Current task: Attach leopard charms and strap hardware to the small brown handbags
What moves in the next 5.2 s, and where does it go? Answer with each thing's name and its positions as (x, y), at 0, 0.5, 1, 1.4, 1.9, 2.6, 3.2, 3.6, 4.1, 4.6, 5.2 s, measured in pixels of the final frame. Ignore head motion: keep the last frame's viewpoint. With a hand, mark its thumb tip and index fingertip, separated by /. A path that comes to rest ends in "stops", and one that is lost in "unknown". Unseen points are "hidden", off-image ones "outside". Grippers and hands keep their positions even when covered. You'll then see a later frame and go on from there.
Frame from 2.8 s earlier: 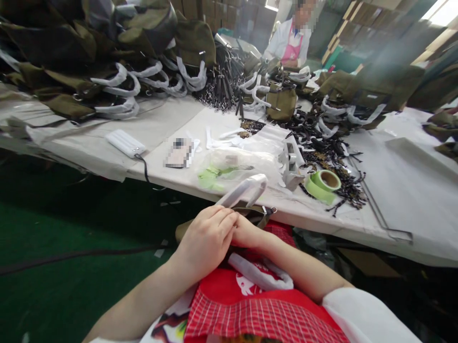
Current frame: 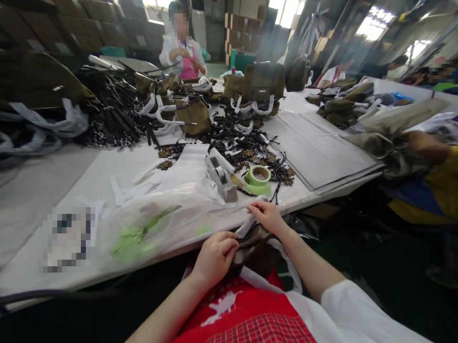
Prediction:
small brown handbag with white-wrapped handles: (252, 253) (263, 248) (250, 250) (253, 251) (250, 250) (256, 251) (246, 258) (245, 258) (238, 248) (233, 247) (234, 248)
left hand: (235, 245)/(240, 248) (245, 234)/(249, 238) (241, 227)/(241, 228) (241, 231)/(244, 235) (235, 231)/(237, 233) (238, 240)/(241, 244) (238, 239)/(242, 241) (236, 239)/(240, 241) (221, 234)/(223, 236) (208, 236)/(212, 240) (208, 235)/(213, 241)
right hand: (250, 207)/(248, 210) (265, 195)/(269, 195) (269, 185)/(270, 191) (306, 165)/(303, 170) unknown

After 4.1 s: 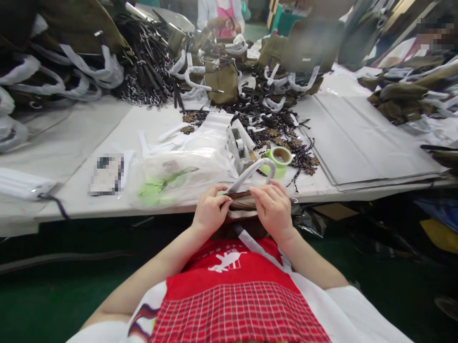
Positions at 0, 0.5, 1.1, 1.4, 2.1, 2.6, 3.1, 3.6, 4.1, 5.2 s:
left hand: (229, 202)/(231, 205) (217, 201)/(220, 206) (218, 201)/(221, 207) (218, 201)/(221, 208) (218, 201)/(221, 207) (219, 200)/(221, 206) (218, 200)/(221, 206) (215, 207)/(222, 208) (214, 189)/(216, 194) (260, 127)/(260, 124)
right hand: (253, 197)/(246, 194) (226, 208)/(227, 216) (227, 215)/(232, 220) (227, 215)/(231, 222) (227, 211)/(229, 218) (228, 208)/(229, 216) (227, 211)/(230, 219) (224, 209)/(224, 216) (223, 205)/(216, 204) (228, 204)/(225, 209)

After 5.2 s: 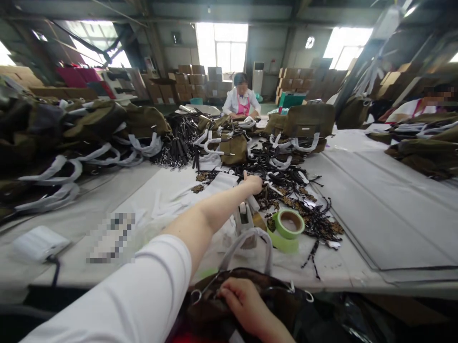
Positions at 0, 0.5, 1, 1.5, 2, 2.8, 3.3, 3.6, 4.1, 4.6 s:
small brown handbag with white-wrapped handles: (247, 305) (241, 314) (235, 320) (232, 322) (235, 324) (229, 321) (221, 318) (222, 317) (222, 319) (221, 324)
coiled dark shoulder strap with white wrap: hidden (228, 210) (215, 237) (215, 257) (218, 262) (221, 261) (222, 266) (221, 266) (221, 267) (225, 267)
left hand: (266, 188)/(266, 184) (221, 216)/(227, 214) (202, 252)/(209, 245) (198, 282)/(201, 274) (207, 285)/(214, 262) (179, 266)/(179, 266) (182, 286)/(190, 277) (179, 287)/(189, 276) (183, 296)/(191, 288) (194, 287)/(196, 267)
right hand: (224, 291)/(219, 301) (225, 291)/(221, 301) (222, 295)/(219, 305) (214, 308)/(213, 321) (217, 319)/(214, 332) (204, 314)/(203, 330) (190, 316)/(193, 335) (191, 316)/(195, 333) (189, 312)/(195, 327) (197, 322)/(202, 314)

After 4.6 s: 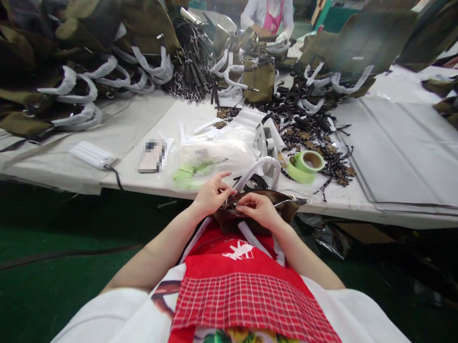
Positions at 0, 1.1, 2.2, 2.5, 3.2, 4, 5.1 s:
coiled dark shoulder strap with white wrap: (255, 183) (255, 182) (254, 182) (255, 182) (254, 181) (248, 194) (232, 214)
left hand: (234, 190)/(232, 180) (236, 199)/(236, 204) (237, 202)/(236, 208) (239, 201)/(237, 206) (234, 197)/(230, 191) (235, 215)/(236, 199) unknown
right hand: (238, 209)/(239, 206) (238, 205)/(236, 194) (238, 206)/(235, 196) (242, 205)/(238, 194) (286, 191)/(285, 188) (237, 187)/(246, 183) (249, 224)/(240, 223)

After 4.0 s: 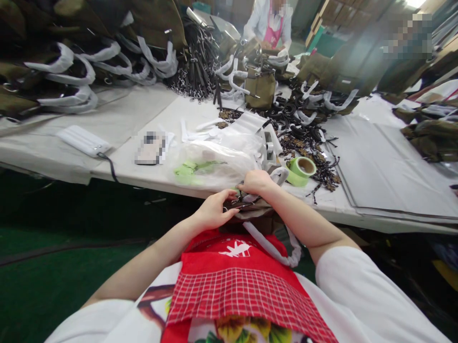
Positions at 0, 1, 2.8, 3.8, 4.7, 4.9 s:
small brown handbag with white-wrapped handles: (252, 215) hidden (262, 221) (245, 209) (251, 201) (245, 200)
coiled dark shoulder strap with white wrap: (247, 192) (237, 207) hidden hidden hidden hidden
right hand: (238, 185)/(245, 183) (254, 216)/(245, 216) (261, 217)/(260, 215) (278, 204)/(279, 196) (287, 178)/(289, 172) (280, 174)/(281, 169)

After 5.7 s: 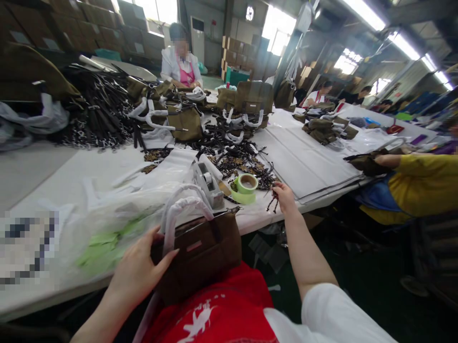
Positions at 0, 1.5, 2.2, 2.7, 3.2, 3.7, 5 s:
small brown handbag with white-wrapped handles: (198, 255) (191, 246) stops
leopard charm with black cord and ring: (274, 198) (221, 269) (202, 268) (205, 268) (199, 262) (206, 261) (209, 269)
left hand: (175, 247)/(162, 227) (210, 276)/(209, 274) (199, 262)/(197, 267) (203, 263)/(200, 274) (200, 256)/(200, 265) (204, 259)/(203, 267) (200, 252)/(198, 262)
right hand: (273, 187)/(272, 184) (216, 268)/(211, 263) (206, 281)/(205, 287) (203, 279)/(199, 281) (210, 268)/(197, 255) (211, 253)/(204, 254) (205, 251)/(206, 258)

